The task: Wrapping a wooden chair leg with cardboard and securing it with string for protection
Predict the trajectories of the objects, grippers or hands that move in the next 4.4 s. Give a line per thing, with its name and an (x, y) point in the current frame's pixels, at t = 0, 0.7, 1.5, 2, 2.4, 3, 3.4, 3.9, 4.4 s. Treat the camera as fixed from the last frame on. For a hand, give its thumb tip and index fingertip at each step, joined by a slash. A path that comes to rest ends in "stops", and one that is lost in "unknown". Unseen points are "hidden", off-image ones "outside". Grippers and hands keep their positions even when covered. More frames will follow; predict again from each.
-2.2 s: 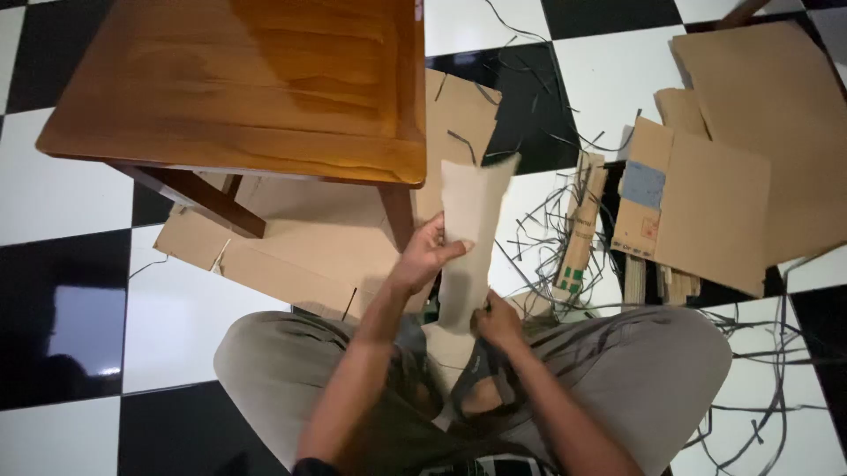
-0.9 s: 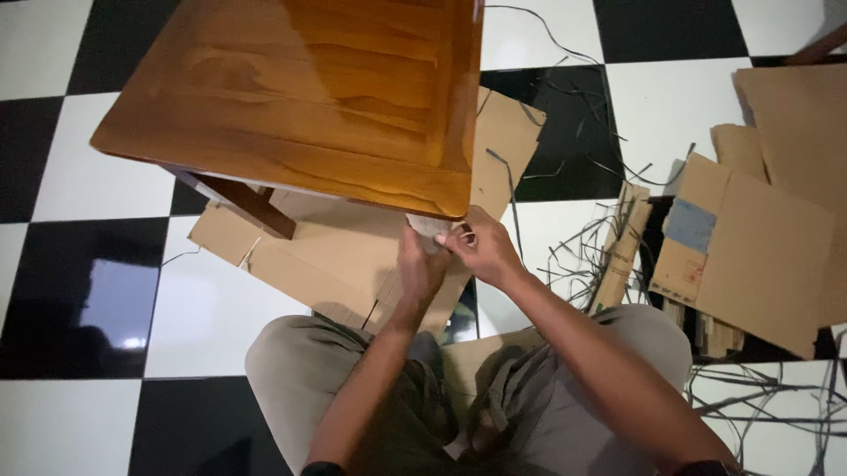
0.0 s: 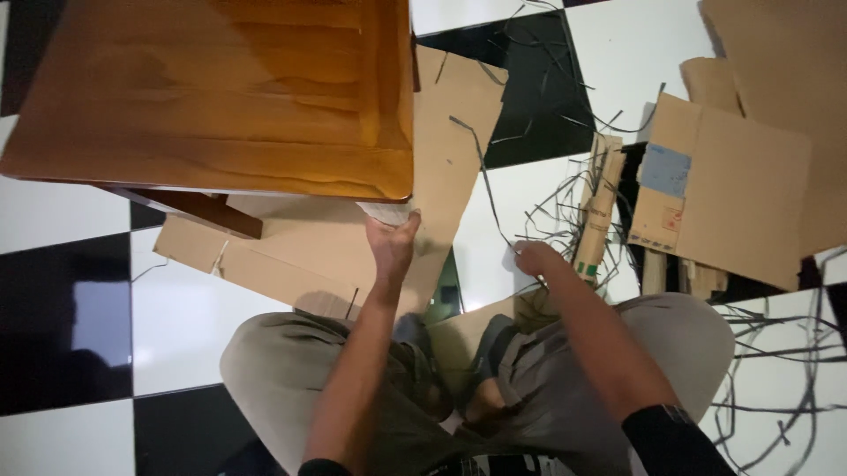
pale cardboard strip: (389, 216) (389, 213) (389, 219) (400, 228) (402, 228) (402, 228) (402, 228) (394, 231) (394, 223)
dark plastic string: (527, 243) (529, 146) (439, 167) (451, 219) (458, 223) (435, 173) (438, 200) (378, 230) (397, 229)
left hand: (426, 219)/(402, 201) (424, 214)/(396, 202) (427, 214)/(389, 204) (379, 224)/(362, 188) (380, 202)/(390, 194) (348, 202)/(355, 173) (340, 209)/(348, 208) (318, 236)/(327, 237) (389, 238)/(396, 243)
right hand: (516, 258)/(516, 254) (541, 152)/(534, 146) (433, 166)/(427, 169) (418, 181)/(413, 182) (411, 181)/(410, 180) (432, 175)/(428, 182) (426, 229)/(427, 194) (402, 229)/(422, 215) (412, 230)/(429, 208)

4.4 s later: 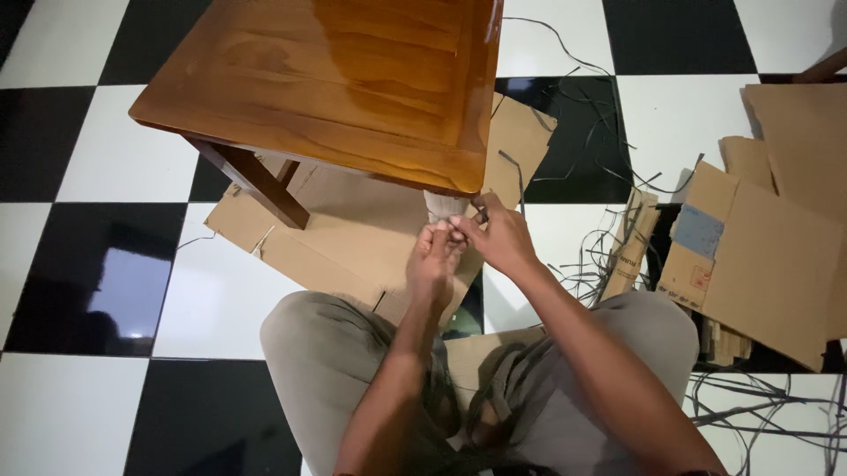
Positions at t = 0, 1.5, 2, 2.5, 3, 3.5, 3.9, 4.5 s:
dark plastic string: (447, 217) (440, 221) (445, 217) (440, 212) (433, 214) (433, 211) (432, 214) (429, 217)
left hand: (440, 223)/(445, 228) (448, 231)/(450, 235) (456, 233)/(455, 232) (454, 243)/(457, 238) (443, 234)/(433, 217) (435, 235)/(431, 219) (441, 237)/(444, 233) (442, 231)/(446, 229)
right hand: (460, 221)/(476, 206) (456, 253)/(461, 262) (471, 227)/(468, 228) (453, 228)/(451, 225) (444, 230)/(434, 222) (436, 229)/(423, 219) (439, 233)/(424, 217) (428, 232)/(424, 232)

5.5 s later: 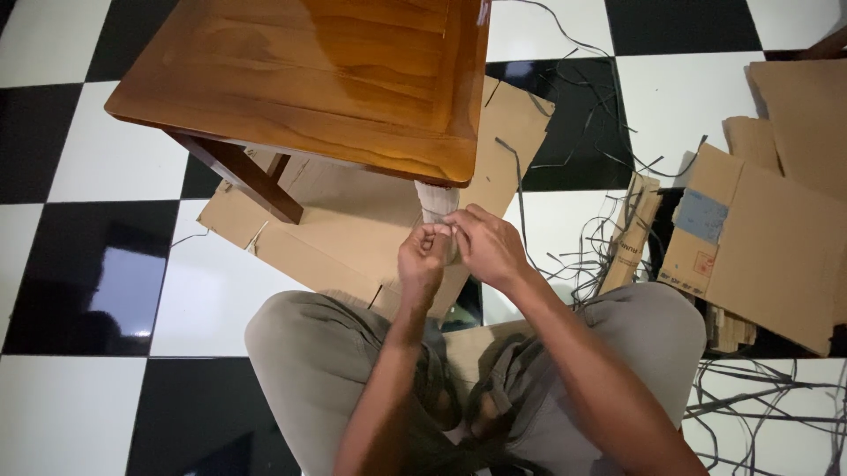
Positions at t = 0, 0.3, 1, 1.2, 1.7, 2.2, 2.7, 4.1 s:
left hand: (446, 231)/(448, 230) (442, 225)/(445, 230) (432, 226)/(432, 223) (436, 224)/(433, 220) (447, 233)/(445, 223) (430, 221)/(429, 222) (435, 230)/(438, 231) (444, 227)/(446, 225)
right hand: (457, 230)/(449, 225) (458, 231)/(453, 231) (449, 226)/(449, 224) (447, 224)/(447, 219) (454, 231)/(451, 226) (472, 208)/(472, 204) (467, 202)/(467, 199) (464, 231)/(459, 229)

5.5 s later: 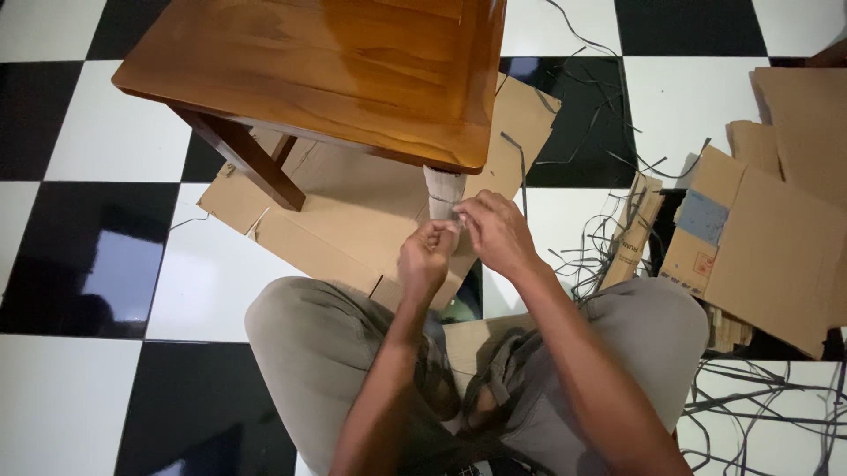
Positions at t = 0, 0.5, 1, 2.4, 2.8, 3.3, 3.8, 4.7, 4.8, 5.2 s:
left hand: (452, 233)/(457, 230) (417, 207)/(438, 214) (450, 210)/(452, 210) (443, 216)/(448, 220) (447, 228)/(450, 219) (446, 221)/(449, 218) (436, 212)/(438, 209) (492, 295)/(486, 288) (491, 303)/(486, 295) (488, 317)/(486, 310)
right hand: (466, 217)/(460, 215) (459, 216)/(456, 212) (464, 216)/(457, 211) (460, 218)/(453, 215) (458, 221)/(454, 218) (465, 223)/(461, 217) (478, 223)/(479, 216) (523, 285)/(526, 280) (531, 285)/(537, 276) (552, 275)/(566, 262)

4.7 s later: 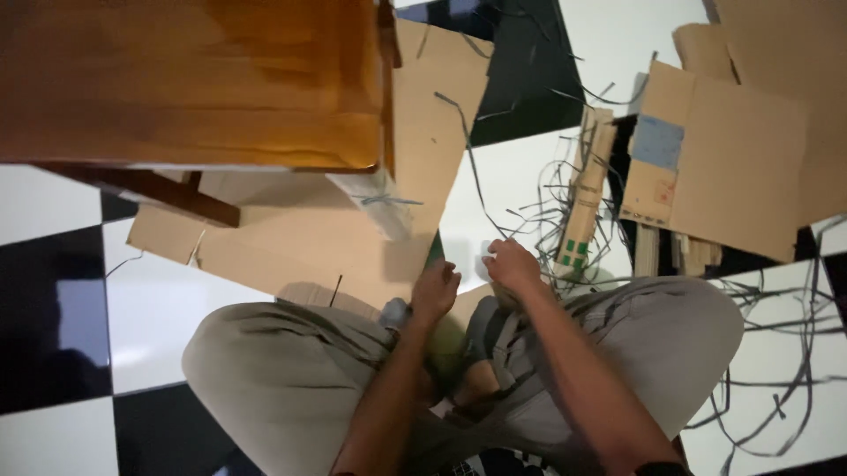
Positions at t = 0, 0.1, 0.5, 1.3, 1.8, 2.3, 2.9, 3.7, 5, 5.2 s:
dark plastic string: hidden hidden (530, 226) (436, 245) (427, 257) (430, 241) (421, 240) (407, 166) (404, 198) (408, 209)
left hand: (459, 276)/(453, 269) (460, 283)/(455, 276) (461, 298)/(458, 290) (432, 241)/(441, 244) (428, 244)/(424, 246) (436, 251)/(437, 249) (396, 236)/(393, 238) (358, 176)/(359, 161) (380, 231)/(378, 227) (392, 234)/(391, 230)
right hand: (487, 260)/(491, 253) (497, 257)/(503, 245) (518, 242)/(531, 224) (446, 262)/(441, 258) (454, 284)/(460, 289) (443, 267)/(446, 260) (447, 249)/(446, 251) (396, 162)/(395, 162) (418, 209)/(411, 208) (416, 220)/(412, 219)

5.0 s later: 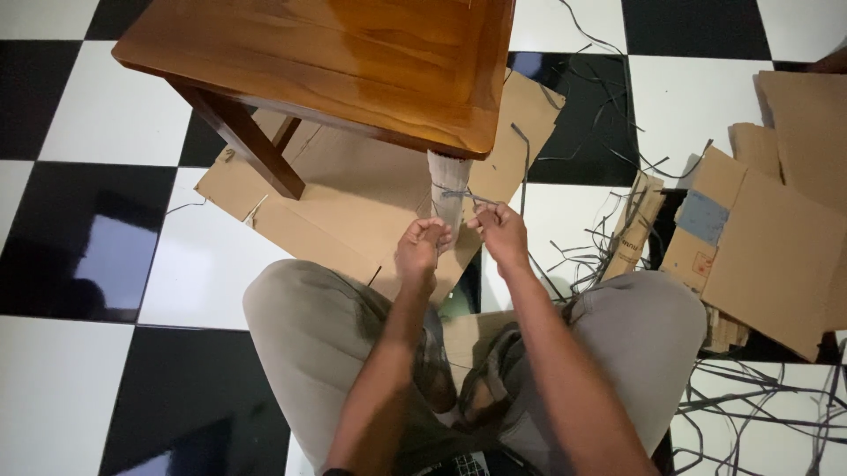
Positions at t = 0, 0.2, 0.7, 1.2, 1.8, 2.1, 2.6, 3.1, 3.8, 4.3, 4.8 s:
dark plastic string: (470, 202) (468, 213) (460, 225) (455, 229) (459, 224) (454, 230) (452, 227) (447, 222) (441, 223) (452, 211) (448, 213)
left hand: (439, 227)/(438, 223) (446, 233)/(445, 230) (456, 231)/(451, 225) (456, 228)/(454, 228) (457, 223)/(458, 223) (445, 226)/(443, 225) (452, 228)/(449, 229) (455, 239)/(456, 230) (444, 227)/(441, 229) (433, 210)/(444, 215) (448, 227)/(449, 211)
right hand: (481, 214)/(474, 213) (476, 224)/(471, 223) (468, 235)/(464, 237) (463, 241)/(459, 248) (460, 250)/(455, 254) (458, 249)/(453, 252) (453, 252)/(454, 255) (453, 222)/(455, 221) (457, 230)/(448, 222) (459, 225)/(456, 223) (457, 222)/(455, 219)

